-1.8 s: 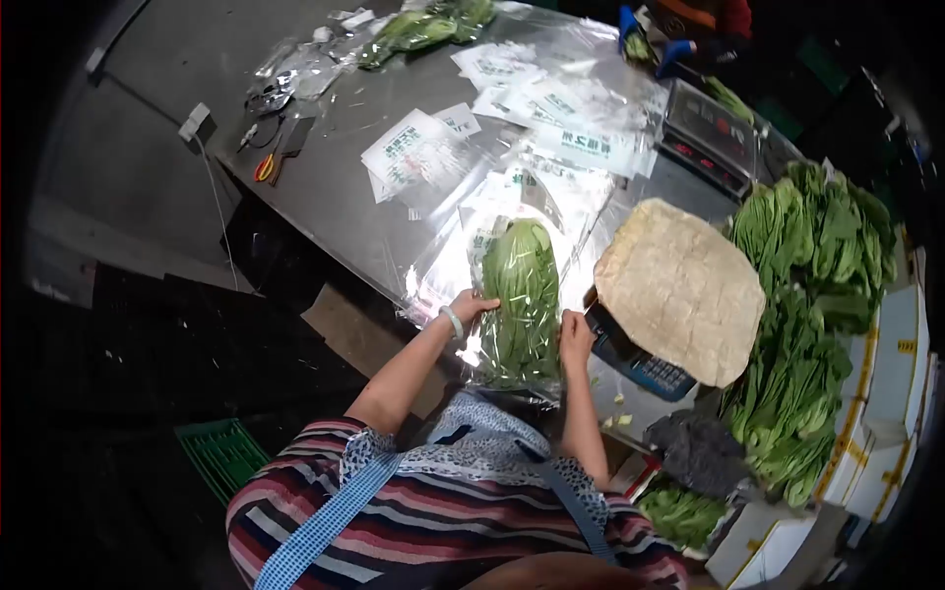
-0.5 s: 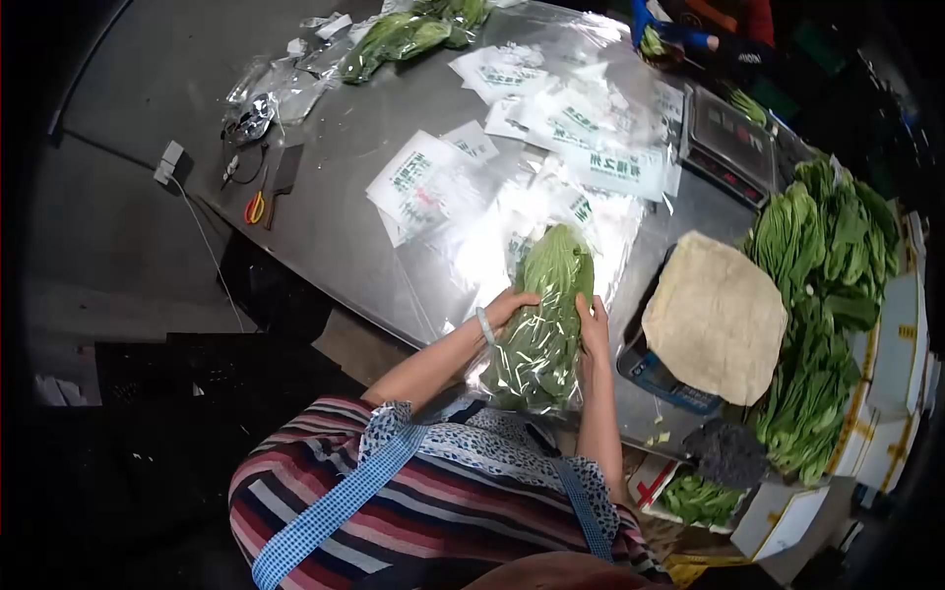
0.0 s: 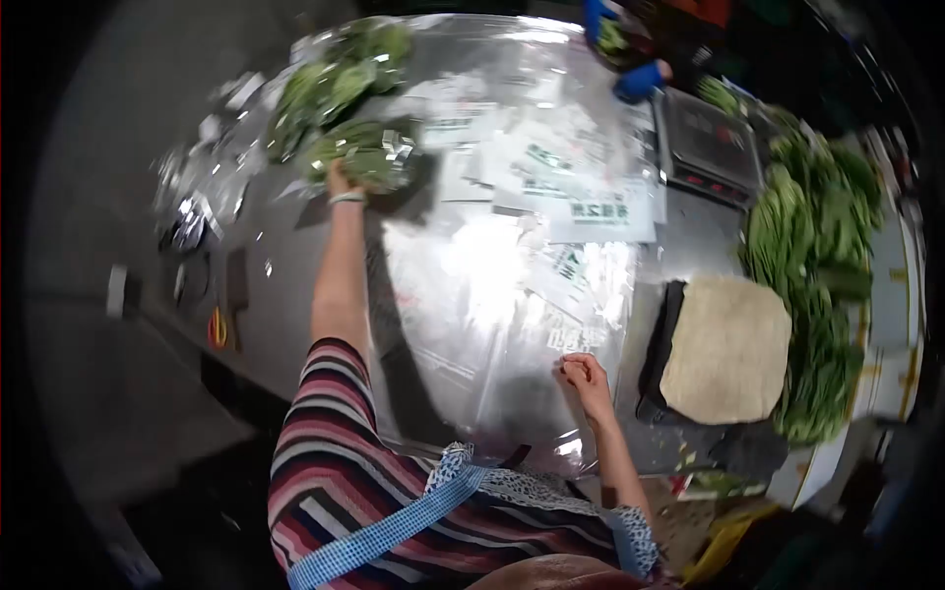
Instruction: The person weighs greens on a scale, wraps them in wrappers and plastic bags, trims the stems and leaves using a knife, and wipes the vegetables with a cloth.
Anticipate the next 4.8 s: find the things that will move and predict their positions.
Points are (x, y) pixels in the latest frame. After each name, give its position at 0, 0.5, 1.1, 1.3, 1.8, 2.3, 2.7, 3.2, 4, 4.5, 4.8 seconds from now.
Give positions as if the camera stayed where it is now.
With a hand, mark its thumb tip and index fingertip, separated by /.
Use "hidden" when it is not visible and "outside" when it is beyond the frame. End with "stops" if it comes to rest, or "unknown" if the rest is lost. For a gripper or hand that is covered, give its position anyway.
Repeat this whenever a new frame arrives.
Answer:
greens in a clear plastic bag: (362, 155) (344, 119) stops
head of bok choy: hidden (786, 334) (786, 334) (786, 334) (775, 350) (785, 350) (799, 336) (821, 363) (722, 325) (721, 339) (728, 338)
left hand: (337, 155)/(341, 156) (440, 234)/(429, 221) (558, 377)/(552, 360) (637, 430)/(632, 421) (750, 468)/(753, 460) (832, 444)/(830, 401) (846, 433)/(846, 397) (752, 497)/(763, 482) (722, 346)/(720, 345) (716, 341)/(687, 345) (609, 429)/(623, 405)
right hand: (569, 360)/(567, 353) (694, 421)/(695, 416) (781, 454)/(788, 451) (801, 427)/(824, 423) (800, 430)/(822, 416) (821, 450)/(823, 428) (840, 429)/(827, 409) (840, 440)/(831, 421) (748, 391)/(747, 368) (754, 397)/(756, 372) (766, 435)/(768, 424)

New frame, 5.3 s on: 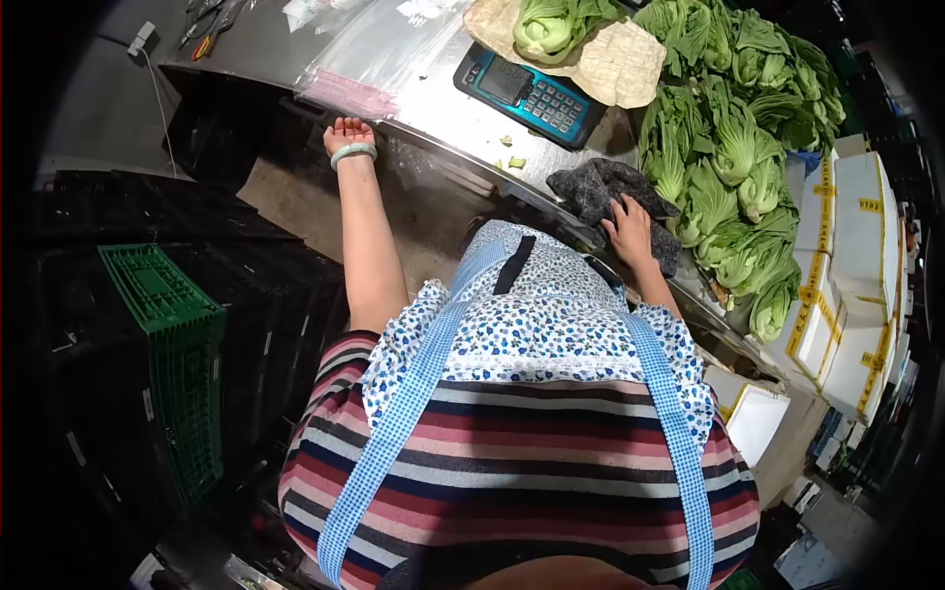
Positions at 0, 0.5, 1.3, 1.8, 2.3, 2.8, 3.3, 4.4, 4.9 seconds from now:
large head of bok choy: (734, 137) (734, 137) (734, 137) (734, 137) (743, 140) (736, 131) (734, 105) (752, 145) (737, 175)
dark gray cloth: (608, 204) (611, 198) (668, 215) stops
left hand: (326, 128)/(337, 121) (339, 113)/(349, 109) (705, 259)/(700, 257) (759, 212)/(761, 192) (739, 186)/(734, 131) (728, 145)/(713, 118) (705, 118)/(720, 124) (749, 170)/(726, 138) (731, 208)/(727, 180)
right hand: (604, 223)/(612, 199) (605, 213)/(614, 193) (769, 334)/(780, 349) (763, 322)/(778, 329) (787, 264)/(792, 261) (758, 177)/(759, 173) (757, 155)/(753, 139) (763, 190)/(768, 164) (733, 215)/(729, 196)

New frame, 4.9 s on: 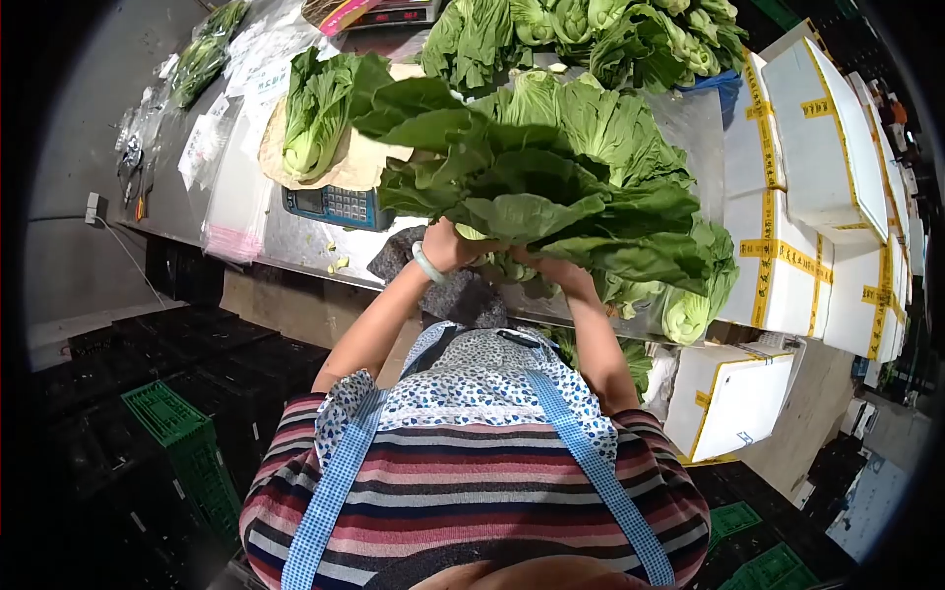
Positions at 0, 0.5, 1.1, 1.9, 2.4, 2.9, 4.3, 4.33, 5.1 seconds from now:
large head of bok choy: (524, 192) (521, 243) (552, 319) (564, 318) (588, 242) (601, 221) (546, 162) (544, 159) (550, 121)
bunch of loose bok choy leaves: hidden hidden hidden hidden hidden hidden (689, 159) (697, 165) (670, 258)
left hand: (500, 251)/(492, 215) (455, 284)/(474, 224) (469, 361)/(502, 283) (471, 347)/(513, 280) (564, 311)/(521, 237) (538, 253)/(552, 237) (570, 235)/(527, 181) (570, 228)/(526, 178) (564, 184)/(520, 123)
right hand: (525, 248)/(523, 221) (566, 315)/(573, 268) (630, 247)/(643, 223) (662, 395)/(667, 385) (567, 342)/(603, 284) (614, 255)/(575, 236) (612, 237)/(622, 221) (618, 240)/(629, 225) (642, 312)/(645, 295)

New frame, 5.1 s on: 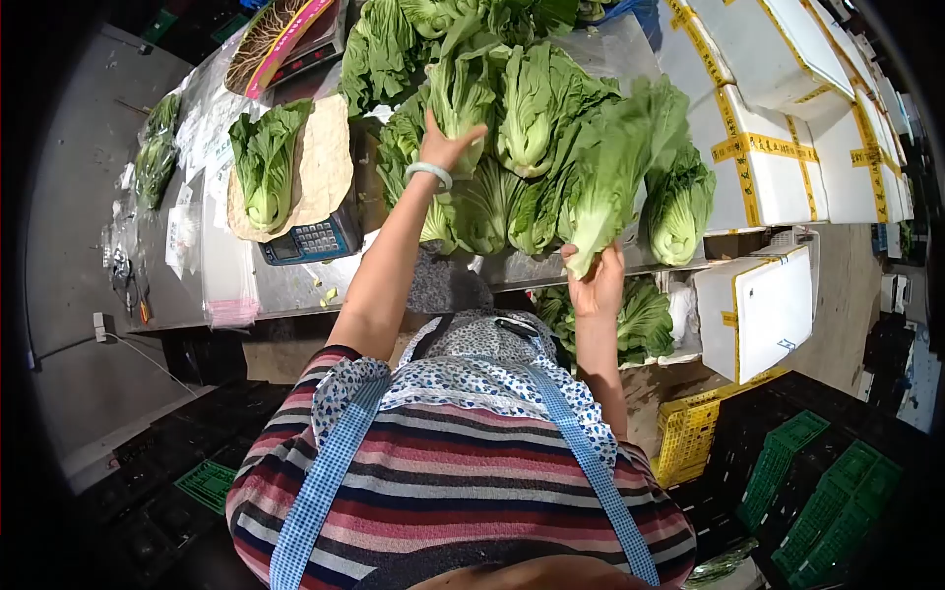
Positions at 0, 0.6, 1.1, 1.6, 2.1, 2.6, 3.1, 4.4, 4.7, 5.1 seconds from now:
large head of bok choy: (459, 96) (477, 120) stops
bunch of loose bok choy leaves: (613, 174) (526, 213) (318, 353) (401, 354) (546, 364) (553, 386) (495, 368) (375, 368) (367, 363) (360, 362)
small knife with a wooden handle: (575, 255) (575, 255) (575, 255) (568, 267) (642, 358) (678, 351) (648, 320) (564, 269) stops
dark gray cloth: (443, 280) (443, 280) (443, 280) (443, 280) (443, 280) (443, 280) (443, 280) (384, 271) stops
left hand: (492, 146)/(436, 108) (443, 132)/(430, 108) (355, 333)/(377, 328) (422, 306)/(450, 303) (592, 353)/(597, 331) (606, 383)/(618, 360) (549, 379)/(559, 359) (397, 315)/(400, 290) (390, 312)/(399, 283) (374, 314)/(380, 283)
right hand: (604, 237)/(602, 220) (528, 271)/(515, 252) (356, 318)/(356, 304) (571, 274)/(578, 262) (624, 365)/(640, 353) (668, 347)/(673, 349) (632, 334)/(650, 335) (398, 269)/(404, 265) (382, 274)/(390, 268) (400, 269)/(399, 260)

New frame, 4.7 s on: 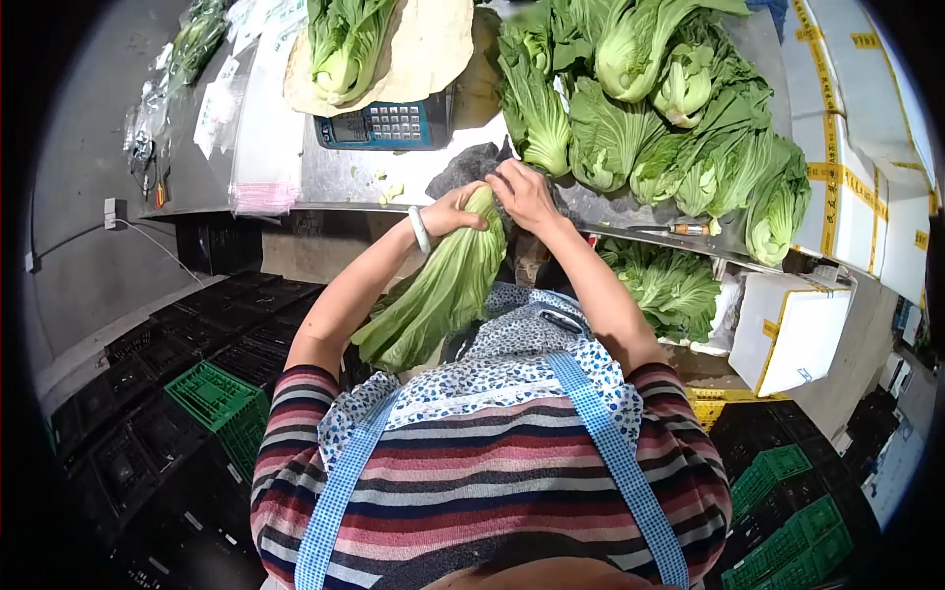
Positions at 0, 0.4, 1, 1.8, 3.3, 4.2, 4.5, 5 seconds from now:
bunch of loose bok choy leaves: (440, 283) (432, 280) (412, 288) (442, 341) (365, 288) (486, 322) (501, 316) (602, 327)
left hand: (485, 227)/(500, 196) (466, 225)/(481, 190) (446, 243)/(462, 216) (479, 298)/(495, 266) (336, 203)/(355, 180) (529, 266)/(539, 260) (548, 268)/(559, 263) (657, 300)/(659, 278)
right hand: (489, 180)/(499, 175) (507, 179)/(509, 169) (480, 192)/(482, 182) (502, 231)/(480, 194) (494, 236)/(474, 191) (548, 244)/(549, 215) (638, 266)/(637, 259) (698, 254)/(698, 245)

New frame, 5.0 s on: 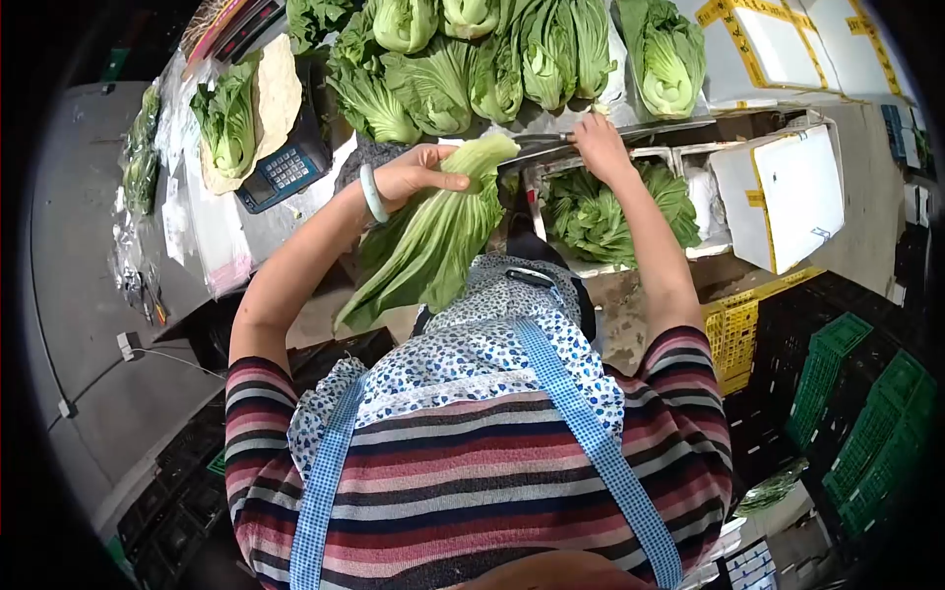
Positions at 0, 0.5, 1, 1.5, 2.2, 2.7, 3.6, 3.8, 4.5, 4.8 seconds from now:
bunch of loose bok choy leaves: (436, 236) (475, 236) (496, 244) (499, 243) (514, 244) (511, 249) (424, 259) (426, 213) (504, 199) (500, 218)
small knife with a wooden handle: (561, 139) (566, 189) (585, 197) (596, 192) (644, 234) (605, 198) (585, 163) (593, 184) (603, 96) (653, 111)
left hand: (470, 182)/(486, 166) (538, 190)/(547, 180) (570, 208)/(574, 189) (576, 208)/(574, 188) (578, 202)/(585, 187) (582, 193)/(589, 190) (431, 161)/(457, 165) (415, 108)/(442, 112) (528, 126)/(535, 101) (545, 150)/(553, 123)
right hand: (586, 140)/(579, 131) (576, 211)/(594, 191) (586, 225)/(605, 206) (605, 221)/(621, 211) (629, 233)/(642, 225) (609, 225)/(624, 210) (589, 189)/(590, 180) (585, 210)/(587, 211) (561, 139)/(586, 125) (613, 127)/(617, 135)

